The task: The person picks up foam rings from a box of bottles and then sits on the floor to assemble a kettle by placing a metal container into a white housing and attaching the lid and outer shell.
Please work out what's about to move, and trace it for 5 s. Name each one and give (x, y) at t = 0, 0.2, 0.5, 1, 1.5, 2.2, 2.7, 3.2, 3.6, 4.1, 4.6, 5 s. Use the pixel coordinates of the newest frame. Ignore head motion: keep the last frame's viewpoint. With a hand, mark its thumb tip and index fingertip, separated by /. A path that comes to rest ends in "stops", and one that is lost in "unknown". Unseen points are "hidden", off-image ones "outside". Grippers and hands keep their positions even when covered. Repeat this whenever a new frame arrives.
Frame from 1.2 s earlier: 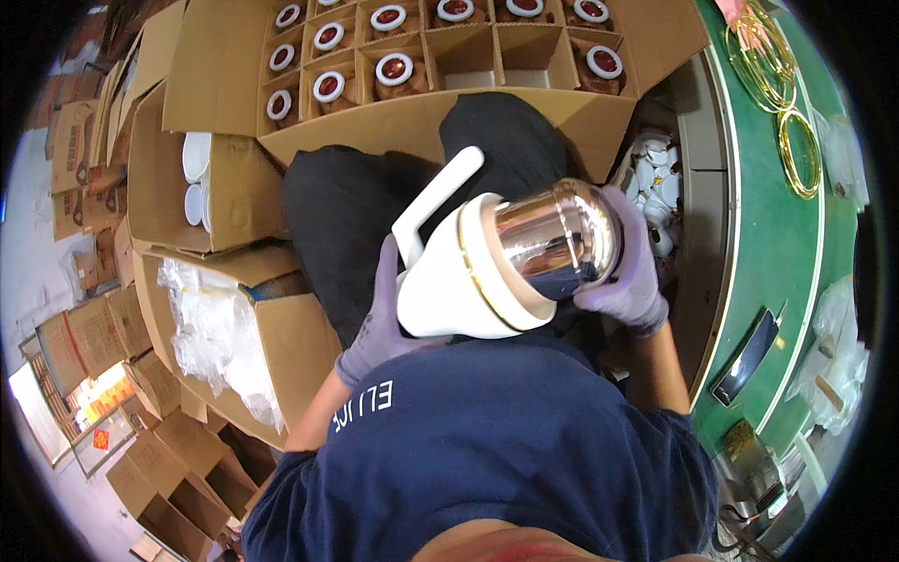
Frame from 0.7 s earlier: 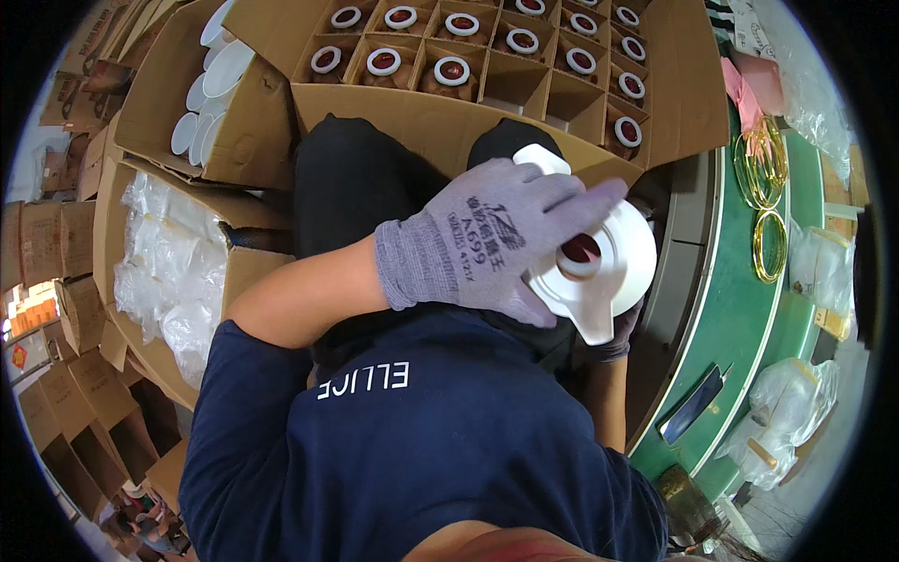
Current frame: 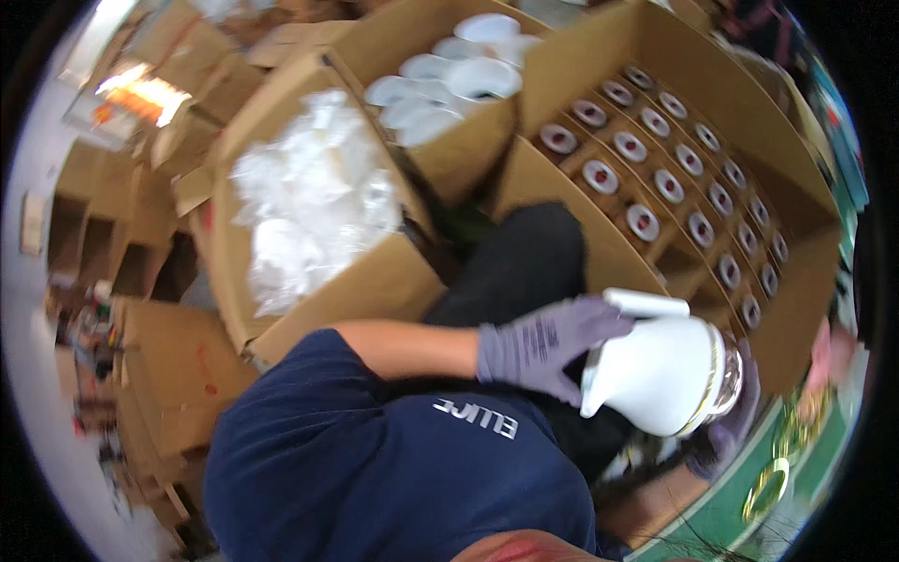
white kettle housing with handle and gold trim: (655, 372) (593, 386) (584, 387) (556, 376) (557, 407) stops
shiny metallic inner flask: (726, 377) (646, 347) (624, 345) (604, 332) (615, 353) hidden hidden hidden hidden hidden hidden hidden
white outer shell with gold print: (482, 84) (482, 84) (469, 86) (396, 30) (667, 279) (600, 345) (609, 338) (606, 343) (610, 346) (613, 356) (604, 347) (607, 360)
left hand: (582, 404)/(630, 325) (543, 388)/(558, 355) (457, 71)/(434, 67) (387, 75)/(354, 41) (607, 281)/(656, 245) (596, 347)/(623, 283) (628, 332)/(645, 274) (626, 338)/(630, 273) (631, 287)/(636, 258) (627, 273)/(648, 266) (623, 286)/(643, 268) (625, 319)/(639, 295)
right hand: (730, 389)/(725, 337) (648, 367)/(653, 311) (614, 361)/(632, 309) (552, 391)/(593, 374) (717, 328)/(724, 290) (636, 383)/(673, 330) (684, 349)/(678, 311) (667, 355)/(670, 317) (665, 355)/(690, 310) (674, 379)/(684, 313) (644, 386)/(662, 331) (665, 352)/(672, 319)

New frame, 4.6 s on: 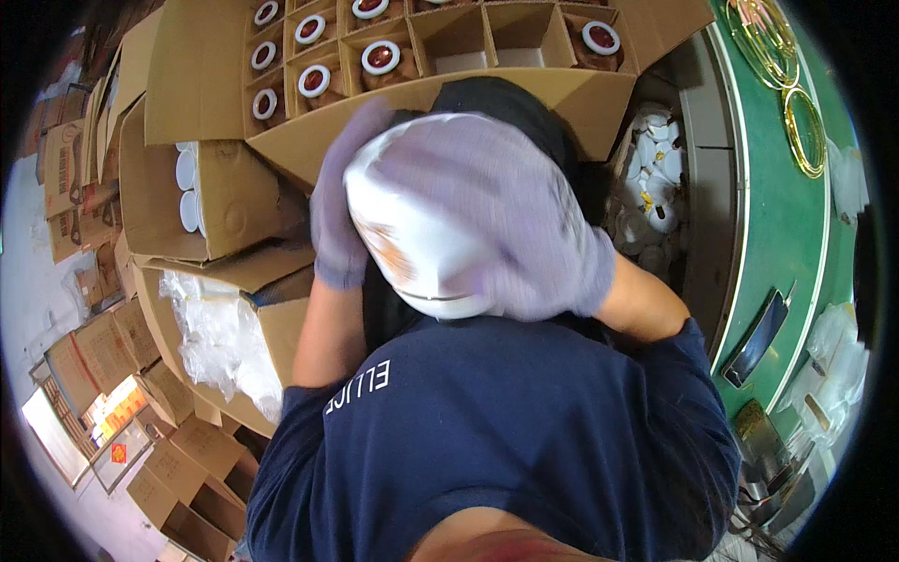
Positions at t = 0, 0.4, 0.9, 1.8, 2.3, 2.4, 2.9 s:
white kettle housing with handle and gold trim: (449, 306) (449, 306) (452, 160) (426, 262) (422, 170) (412, 181) (429, 199)
white outer shell with gold print: (421, 218) (447, 218) (453, 302) (398, 154) (451, 210) (439, 219) (386, 175)
white kettle lid with gold lever: hidden hidden hidden hidden (530, 104) (416, 141) (416, 165)
left hand: (349, 170)/(368, 116) (372, 199)/(390, 141) (468, 185)/(486, 152) (365, 276)/(363, 256) (395, 253)/(378, 208) (409, 254)/(395, 224) (427, 262)/(401, 242)
right hand: (441, 249)/(401, 168) (450, 169)/(437, 118) (495, 310)/(458, 282) (625, 215)/(643, 217) (505, 168)/(564, 64) (438, 229)/(408, 129) (464, 167)/(361, 163)

